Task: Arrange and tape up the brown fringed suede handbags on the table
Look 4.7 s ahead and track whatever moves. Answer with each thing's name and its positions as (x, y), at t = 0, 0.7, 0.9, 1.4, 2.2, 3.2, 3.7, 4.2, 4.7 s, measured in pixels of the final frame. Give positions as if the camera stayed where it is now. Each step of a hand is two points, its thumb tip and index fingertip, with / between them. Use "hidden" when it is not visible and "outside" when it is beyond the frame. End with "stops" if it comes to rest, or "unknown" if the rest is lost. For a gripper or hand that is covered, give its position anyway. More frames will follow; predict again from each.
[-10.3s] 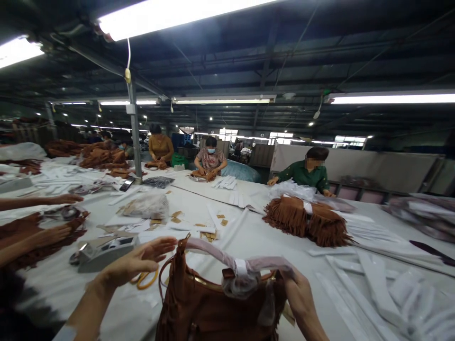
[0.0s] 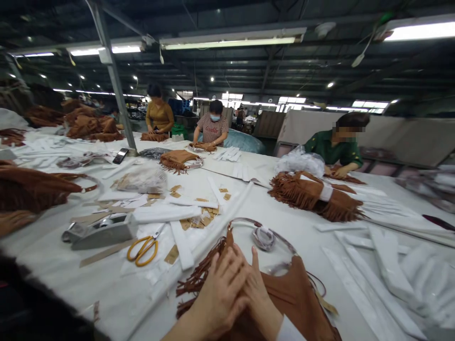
brown fringed suede handbag: (269, 298) (260, 311) (261, 314) (265, 309) (261, 302) (258, 285) (262, 288) (262, 302) (258, 300)
left hand: (238, 294)/(245, 265) outside/(244, 333) outside/(241, 332) (244, 326)/(239, 325) (279, 281)/(279, 268) (277, 274)/(275, 275) (277, 269)/(274, 269) (278, 267)/(277, 266) outside
right hand: (230, 277)/(219, 260) (291, 334)/(292, 302) outside (333, 325)/(326, 315) (315, 293)/(309, 292) (271, 225)/(272, 223) (268, 221)/(270, 219) (294, 340)/(290, 314) (291, 333)/(286, 311)

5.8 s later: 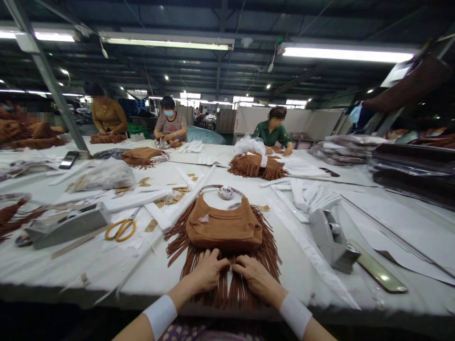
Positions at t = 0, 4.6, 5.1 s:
left hand: (218, 268)/(227, 265) (219, 268)/(219, 256) (200, 255)/(199, 251)
right hand: (245, 272)/(231, 270) (234, 283)/(228, 276) (231, 277)/(229, 280)

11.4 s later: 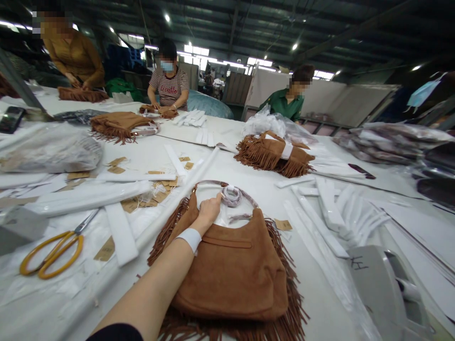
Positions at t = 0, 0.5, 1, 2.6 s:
brown fringed suede handbag: (227, 270) (227, 270) (219, 262) (225, 268)
white foam wrapping strip: (222, 217) (220, 218) outside outside
left hand: (217, 200)/(219, 197) (223, 199)/(218, 196) outside/(189, 336) (158, 329)/(162, 302)

